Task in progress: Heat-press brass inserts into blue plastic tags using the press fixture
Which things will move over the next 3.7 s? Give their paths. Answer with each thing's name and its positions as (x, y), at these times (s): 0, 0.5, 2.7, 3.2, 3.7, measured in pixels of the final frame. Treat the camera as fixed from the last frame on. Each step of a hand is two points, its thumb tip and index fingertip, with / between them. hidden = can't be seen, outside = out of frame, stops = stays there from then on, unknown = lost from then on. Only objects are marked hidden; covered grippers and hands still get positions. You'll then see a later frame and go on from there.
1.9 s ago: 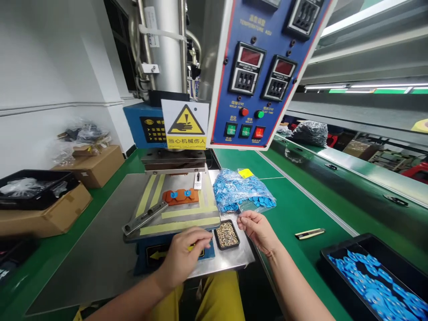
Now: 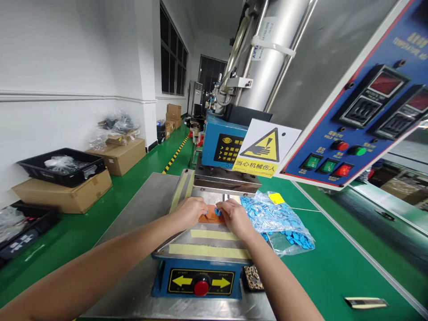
right hand: (223, 207)/(215, 208) (228, 215)/(217, 209) unknown

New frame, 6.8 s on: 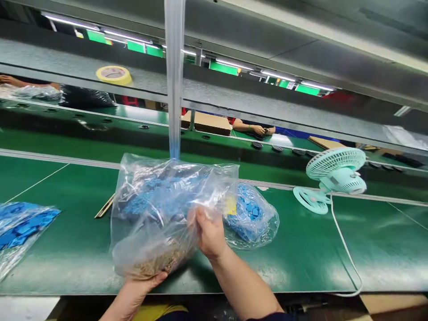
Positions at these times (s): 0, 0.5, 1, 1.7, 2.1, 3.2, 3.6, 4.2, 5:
large clear plastic bag: (167, 214) (180, 218) (140, 220) (153, 225) (155, 232) hidden (165, 257) (184, 243) hidden
small clear bag of brass inserts: (157, 259) (161, 241) (157, 239) (151, 236) (151, 238) (138, 281) (119, 251) (140, 232) (107, 251)
left hand: (164, 268)/(163, 251) (153, 255)/(145, 228) unknown
right hand: (197, 207)/(191, 220) (231, 212)/(224, 210) (159, 223)/(153, 192) (159, 224)/(148, 220) (147, 216)/(153, 226) (162, 219)/(170, 239) (123, 225)/(126, 229) (181, 285)/(170, 268) unknown

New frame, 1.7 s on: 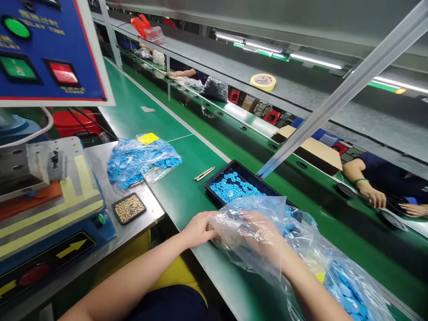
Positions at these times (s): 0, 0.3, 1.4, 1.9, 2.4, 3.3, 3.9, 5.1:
large clear plastic bag: (251, 234) (253, 243) hidden (247, 271) (254, 268) hidden hidden (271, 281)
small clear bag of brass inserts: (229, 232) (229, 233) (275, 307) (212, 227) (222, 220) (206, 219) (195, 227) (204, 221)
gold metal snips: (205, 174) (205, 174) (205, 174) (205, 174) (205, 174) (205, 174) hidden (212, 235)
right hand: (244, 231)/(236, 218) (245, 218)/(241, 229) (335, 278)/(318, 297) (224, 210)/(221, 213) (244, 310)/(236, 279) unknown

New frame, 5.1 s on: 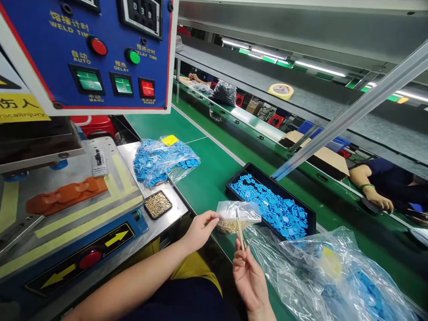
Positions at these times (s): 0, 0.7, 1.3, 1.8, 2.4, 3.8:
small clear bag of brass inserts: (235, 218) (236, 209) (225, 208) (226, 201) (226, 207) (230, 204)
gold metal snips: (240, 232) (255, 231) (260, 237) (260, 235) (260, 237) (243, 212)
left hand: (219, 220)/(223, 220) (224, 202)/(224, 205) (225, 196)/(224, 204) (234, 199)/(231, 206) (231, 199)/(230, 184) (227, 197)/(225, 199)
right hand: (247, 249)/(244, 239) (256, 245)/(251, 250) (264, 242)/(253, 239) (264, 239)/(253, 234) (263, 244)/(254, 235) (250, 222)/(251, 213)

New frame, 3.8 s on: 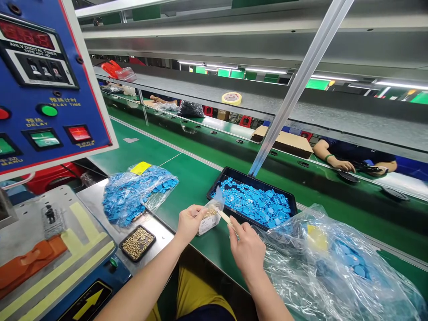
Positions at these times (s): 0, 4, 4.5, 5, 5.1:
small clear bag of brass inserts: (211, 215) hidden hidden (220, 225) (216, 226)
gold metal snips: (225, 218) (262, 247) stops

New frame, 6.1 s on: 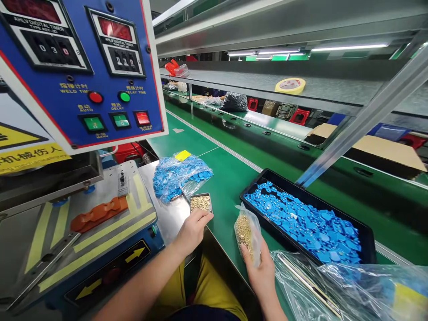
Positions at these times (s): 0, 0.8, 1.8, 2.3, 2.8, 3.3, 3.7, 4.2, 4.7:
small black tray of brass inserts: (201, 205) (221, 207) stops
small clear bag of brass inserts: (247, 234) (250, 242) (237, 224) (232, 221) (231, 220) (230, 217) (230, 212) stops
left hand: (206, 221)/(215, 217) (240, 224)/(243, 218) (227, 207)/(234, 207) (226, 205)/(235, 207) (225, 204)/(234, 206) (225, 202)/(233, 204) (222, 199)/(228, 200) (222, 199)/(229, 201) (222, 202)/(225, 201)
right hand: (244, 247)/(253, 230) (253, 247)/(253, 235) (237, 214)/(235, 210) (234, 209)/(231, 207) (231, 205)/(229, 206) (229, 203)/(228, 206) (227, 198)/(227, 202) stops

